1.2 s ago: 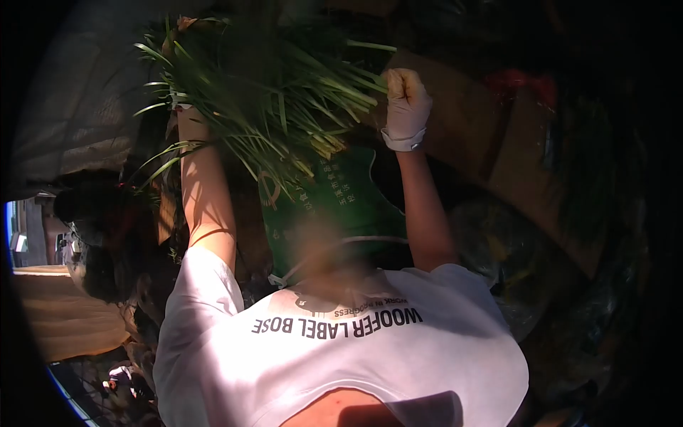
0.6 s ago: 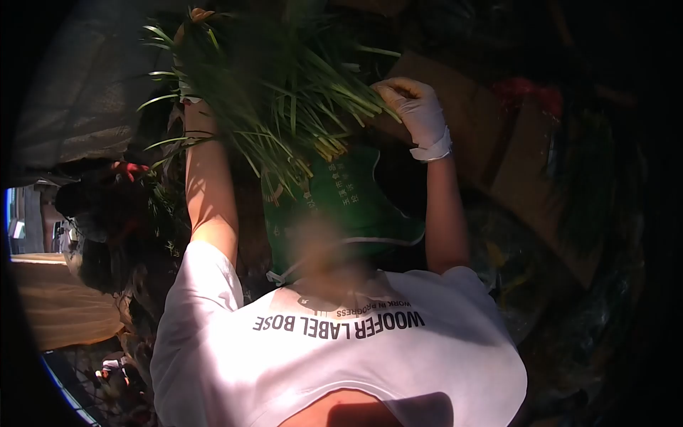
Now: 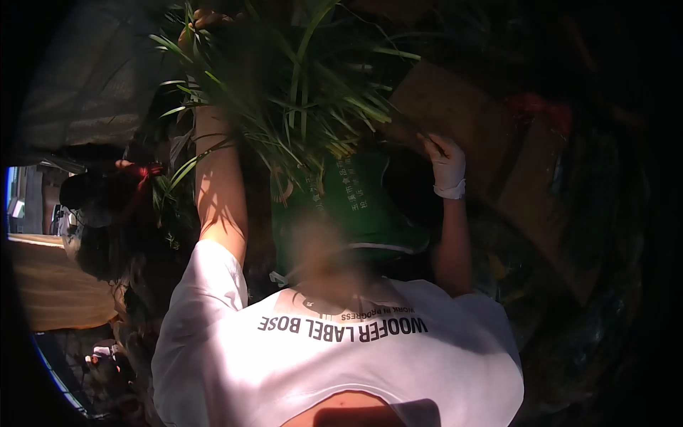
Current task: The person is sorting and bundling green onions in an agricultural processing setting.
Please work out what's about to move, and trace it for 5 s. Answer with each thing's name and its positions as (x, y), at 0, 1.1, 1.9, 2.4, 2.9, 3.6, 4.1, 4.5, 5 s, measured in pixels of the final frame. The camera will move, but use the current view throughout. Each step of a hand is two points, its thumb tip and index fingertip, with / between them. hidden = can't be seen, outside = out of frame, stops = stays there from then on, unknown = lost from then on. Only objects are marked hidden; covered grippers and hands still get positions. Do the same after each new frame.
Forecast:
right hand: (424, 143)/(426, 136) (387, 166)/(418, 129) (412, 194)/(436, 159) (344, 116)/(337, 110) (384, 173)/(397, 137) (326, 103)/(340, 98) (414, 233)/(419, 225) (226, 145)/(244, 124) (482, 206)/(462, 209)

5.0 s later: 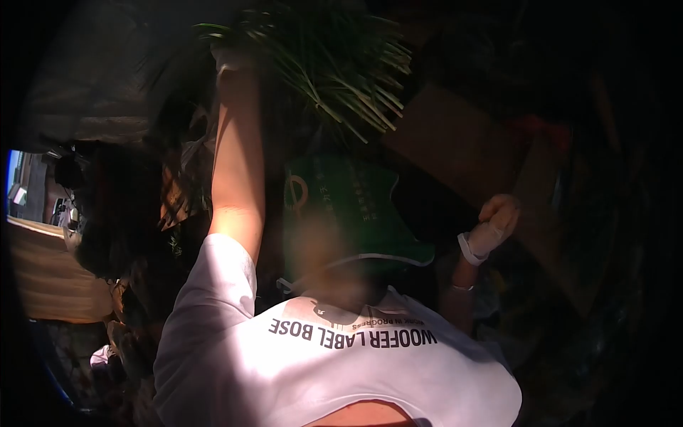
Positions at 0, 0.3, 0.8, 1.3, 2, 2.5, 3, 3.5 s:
bunch of green onions: (320, 56) (325, 52) (315, 56) (329, 67) (339, 75) (337, 78) (336, 75) (346, 78)
left hand: (254, 30)/(244, 32) (249, 31)/(239, 27) (240, 30)/(229, 27) (224, 37)/(227, 33) (261, 38)/(251, 34) (238, 42)/(248, 34) (239, 39)/(251, 32) (249, 40)/(256, 35)
right hand: (509, 200)/(493, 204) (333, 171)/(363, 130) (406, 189)/(412, 190) (369, 120)/(381, 115) (417, 122)/(423, 109) (411, 108)/(416, 101) (402, 105)/(407, 103) (437, 140)/(441, 138)

